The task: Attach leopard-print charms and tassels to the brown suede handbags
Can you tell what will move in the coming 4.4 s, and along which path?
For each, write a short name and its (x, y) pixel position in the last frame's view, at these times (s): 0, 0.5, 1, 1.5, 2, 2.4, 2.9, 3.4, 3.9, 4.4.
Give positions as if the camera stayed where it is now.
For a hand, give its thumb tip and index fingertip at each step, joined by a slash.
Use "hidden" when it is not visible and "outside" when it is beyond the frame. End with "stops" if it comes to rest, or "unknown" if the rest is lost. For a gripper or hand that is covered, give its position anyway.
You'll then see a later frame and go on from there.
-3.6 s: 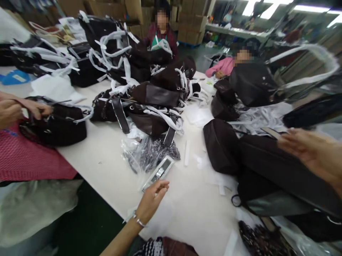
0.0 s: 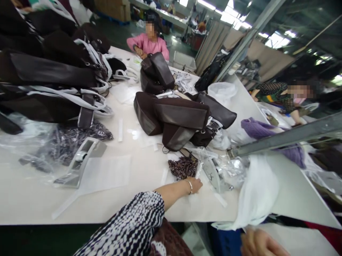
leopard-print charm with tassel: hidden hidden hidden (175, 166) (149, 160) (136, 158) (128, 163) (123, 160) (123, 173) (119, 165)
silver metal ring clasp: hidden hidden hidden (180, 179) (163, 160) (139, 157) (127, 158) (122, 162) (126, 158) (127, 157)
left hand: (199, 193)/(200, 189) (172, 186)/(172, 196) (161, 200)/(160, 208) (172, 168)/(173, 168) (154, 150)/(153, 155) (141, 149)/(140, 155) (129, 151)/(125, 161) (125, 153)/(120, 166) (123, 154)/(124, 159) (125, 152)/(126, 158)

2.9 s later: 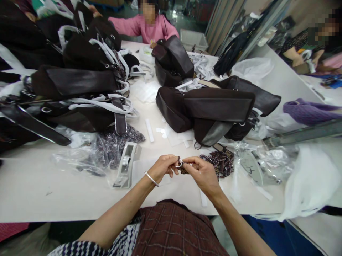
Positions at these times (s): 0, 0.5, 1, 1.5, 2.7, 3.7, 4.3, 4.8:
leopard-print charm with tassel: (181, 168) (178, 166) (182, 180) (175, 171) (176, 180) (193, 165) (209, 167) (215, 162)
silver metal ring clasp: (179, 164) (177, 169) (179, 163) (180, 163) (181, 167) (196, 160) (213, 157) (218, 154)
left hand: (181, 157)/(177, 165) (179, 159)/(174, 171) (178, 161)/(177, 165) (180, 159)/(177, 163) (181, 161)/(184, 165) (196, 159)/(190, 165) (214, 149)/(211, 151) (227, 102)/(224, 102)
right hand: (185, 164)/(184, 163) (181, 167)/(175, 161) (180, 170)/(181, 164) (179, 169)/(180, 166) (183, 170)/(182, 173) (201, 162)/(200, 168) (217, 158)/(207, 161) (226, 154)/(215, 157)

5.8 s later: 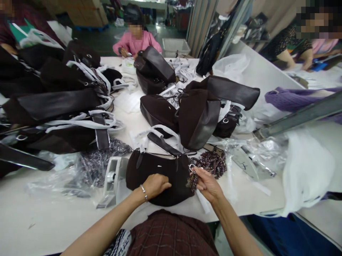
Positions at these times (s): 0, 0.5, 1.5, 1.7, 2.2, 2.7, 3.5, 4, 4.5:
brown suede handbag: (159, 176) (160, 177) (158, 181) (157, 181) (156, 180) (156, 180) (158, 181) stops
leopard-print charm with tassel: (192, 181) (195, 181) (179, 172) (179, 174) (180, 175) (180, 175) (177, 176) (173, 178) (173, 180)
silver metal ring clasp: (192, 169) (193, 170) (179, 161) (178, 165) (180, 167) (180, 166) (180, 165) (179, 168) (179, 169)
left hand: (171, 184)/(166, 187) (177, 155)/(179, 155) (176, 157)/(175, 157) (173, 162)/(173, 162) (175, 167)/(175, 165) (177, 167)/(176, 165) (176, 167)/(176, 164) (176, 163)/(174, 163) (174, 168)/(176, 172)
right hand: (195, 168)/(192, 169) (196, 169)/(193, 172) (182, 159)/(180, 165) (181, 163)/(179, 168) (183, 164)/(182, 171) (183, 163)/(184, 171) (181, 165)/(182, 169) (178, 170)/(182, 171) (178, 175)/(182, 175)

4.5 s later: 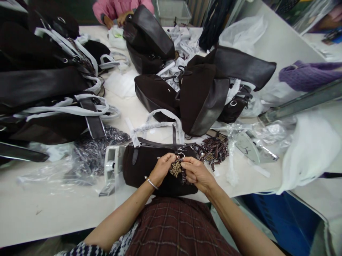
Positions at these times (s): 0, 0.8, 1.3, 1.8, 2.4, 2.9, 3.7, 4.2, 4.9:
leopard-print charm with tassel: (176, 169) (172, 161) (172, 161) (171, 157) (172, 157) (177, 161) (176, 162) (176, 161) (173, 159)
left hand: (177, 156)/(178, 160) (174, 154)/(174, 163) (170, 155)/(171, 155) (182, 174)/(185, 171) (178, 164)/(178, 166) (179, 158)/(178, 157) (176, 159)/(177, 156) (177, 158)/(179, 156) (173, 161)/(175, 164)
right hand: (181, 164)/(185, 162) (169, 177)/(172, 177) (180, 173)/(180, 175) (180, 174)/(179, 175) (184, 169)/(184, 172) (187, 162)/(186, 165) (185, 159)/(184, 163) (183, 158)/(182, 161) (179, 161)/(176, 160)

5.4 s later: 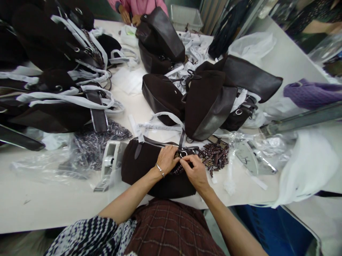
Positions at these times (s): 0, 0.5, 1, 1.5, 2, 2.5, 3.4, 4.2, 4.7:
leopard-print charm with tassel: (176, 164) (173, 164) (173, 165) (174, 165) (174, 166) (177, 164) (177, 166) (180, 166) (180, 169)
right hand: (183, 160)/(183, 163) (182, 160)/(181, 162) (181, 159)/(181, 162) (182, 159)/(181, 162) (180, 158)/(178, 160) (183, 151)/(180, 150) (183, 157)/(182, 156) (182, 158)/(180, 156) unknown

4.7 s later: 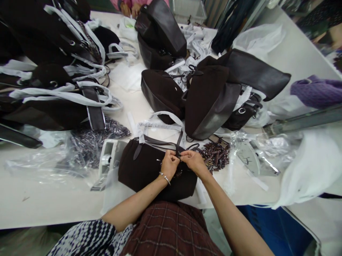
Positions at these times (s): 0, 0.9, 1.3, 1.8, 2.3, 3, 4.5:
silver metal ring clasp: (180, 157) (182, 161) (180, 160) (183, 157) (188, 154) (187, 156) (184, 155)
left hand: (179, 159)/(175, 155) (182, 163)/(180, 160) (180, 161)/(178, 160) (177, 159)/(177, 151) (188, 157)/(187, 160) (188, 156)/(184, 159) (183, 153)/(181, 158)

